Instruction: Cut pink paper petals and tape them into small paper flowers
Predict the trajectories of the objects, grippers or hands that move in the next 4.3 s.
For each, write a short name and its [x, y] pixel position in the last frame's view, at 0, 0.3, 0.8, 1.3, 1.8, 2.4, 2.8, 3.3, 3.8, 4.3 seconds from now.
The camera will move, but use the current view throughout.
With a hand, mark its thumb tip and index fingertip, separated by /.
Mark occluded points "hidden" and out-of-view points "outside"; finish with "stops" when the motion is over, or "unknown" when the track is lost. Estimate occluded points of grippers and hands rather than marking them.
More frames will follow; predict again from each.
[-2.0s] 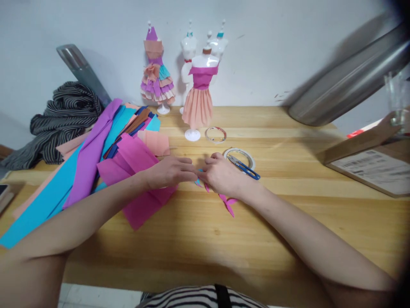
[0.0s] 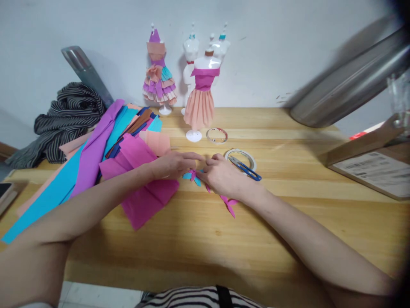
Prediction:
left hand: [189, 166]/[195, 170] [186, 170]/[197, 172] [188, 171]/[185, 177] [186, 171]/[187, 176] [191, 170]/[188, 174] [193, 167]/[189, 172] [194, 167]/[188, 175] [192, 167]/[188, 174] [193, 166]/[187, 174] [189, 172]/[190, 179]

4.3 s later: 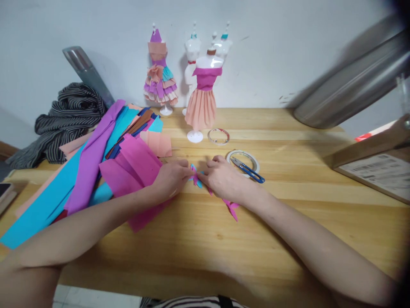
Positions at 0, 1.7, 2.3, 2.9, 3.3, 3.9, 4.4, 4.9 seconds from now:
small pink paper petal: [211, 192] [211, 192] [211, 192] [211, 192] [211, 192] [211, 192] [211, 182] [204, 179]

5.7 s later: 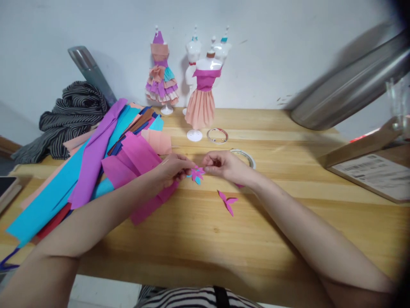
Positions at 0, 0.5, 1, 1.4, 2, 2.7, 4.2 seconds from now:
small pink paper petal: [199, 169] [198, 171] [199, 172] [200, 170] [201, 167] [201, 169] [210, 157]
left hand: [196, 165]/[191, 169] [195, 168]/[193, 172] [193, 168]/[189, 173] [193, 167]/[189, 172] [197, 166]/[192, 169] [192, 169]/[190, 172] [204, 156]/[211, 149]

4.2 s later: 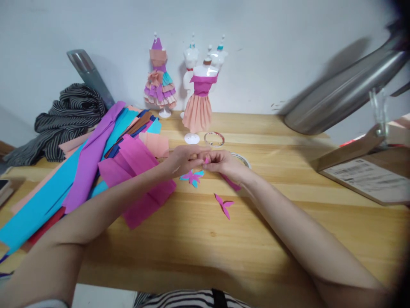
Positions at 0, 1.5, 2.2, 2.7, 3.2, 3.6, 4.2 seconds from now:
small pink paper petal: [207, 160] [195, 172] [195, 173] [194, 174] [192, 173] stops
left hand: [201, 160]/[208, 152] [187, 170]/[185, 174] [193, 171]/[190, 174] [191, 170]/[190, 174] [190, 169]/[189, 173] [189, 168]/[189, 173] [191, 165]/[194, 165]

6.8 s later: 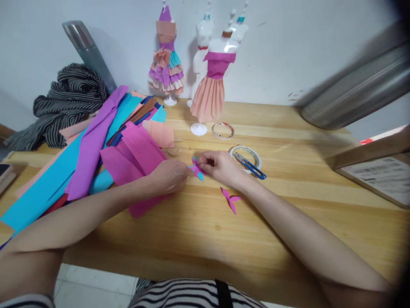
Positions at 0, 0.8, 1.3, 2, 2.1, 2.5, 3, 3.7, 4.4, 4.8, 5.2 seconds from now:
left hand: [184, 175]/[188, 181] [197, 172]/[187, 177] [192, 165]/[189, 171] [190, 163]/[187, 169] [190, 164]/[186, 170] [194, 160]/[184, 166] [191, 163]/[190, 167] [190, 165]/[188, 170] [189, 164]/[187, 169] [193, 163]/[186, 167] [191, 163]/[185, 166]
right hand: [203, 166]/[204, 171] [202, 156]/[200, 168] [205, 154]/[206, 167] [203, 156]/[203, 170] [202, 156]/[203, 170] [202, 156]/[202, 169] [202, 157]/[203, 171] [202, 156]/[203, 169] [201, 159]/[205, 172] [198, 167]/[200, 173] [202, 161]/[205, 173]

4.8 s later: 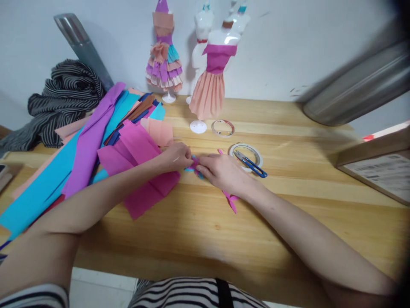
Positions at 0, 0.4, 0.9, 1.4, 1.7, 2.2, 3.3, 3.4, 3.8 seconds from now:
pink and blue paper flower: [194, 166] [195, 167] [202, 173] stops
cluster of pink paper petals: [231, 200] [231, 200] [231, 200] [233, 198] [218, 167] [218, 161] [219, 166] [223, 167] [234, 190]
left hand: [192, 162]/[185, 166] [190, 162]/[184, 165] [188, 149]/[183, 155] [226, 157]/[219, 163] [220, 159]/[218, 165] [217, 159]/[214, 163] [215, 156]/[211, 159] [213, 155]/[209, 158] [216, 164]/[206, 172]
right hand: [197, 166]/[200, 172] [202, 160]/[204, 172] [214, 158]/[218, 164] [228, 190]/[233, 191] [222, 157]/[229, 160] [222, 147]/[226, 152] [226, 157]/[225, 156] [229, 157]/[227, 156] [235, 184]/[232, 184]

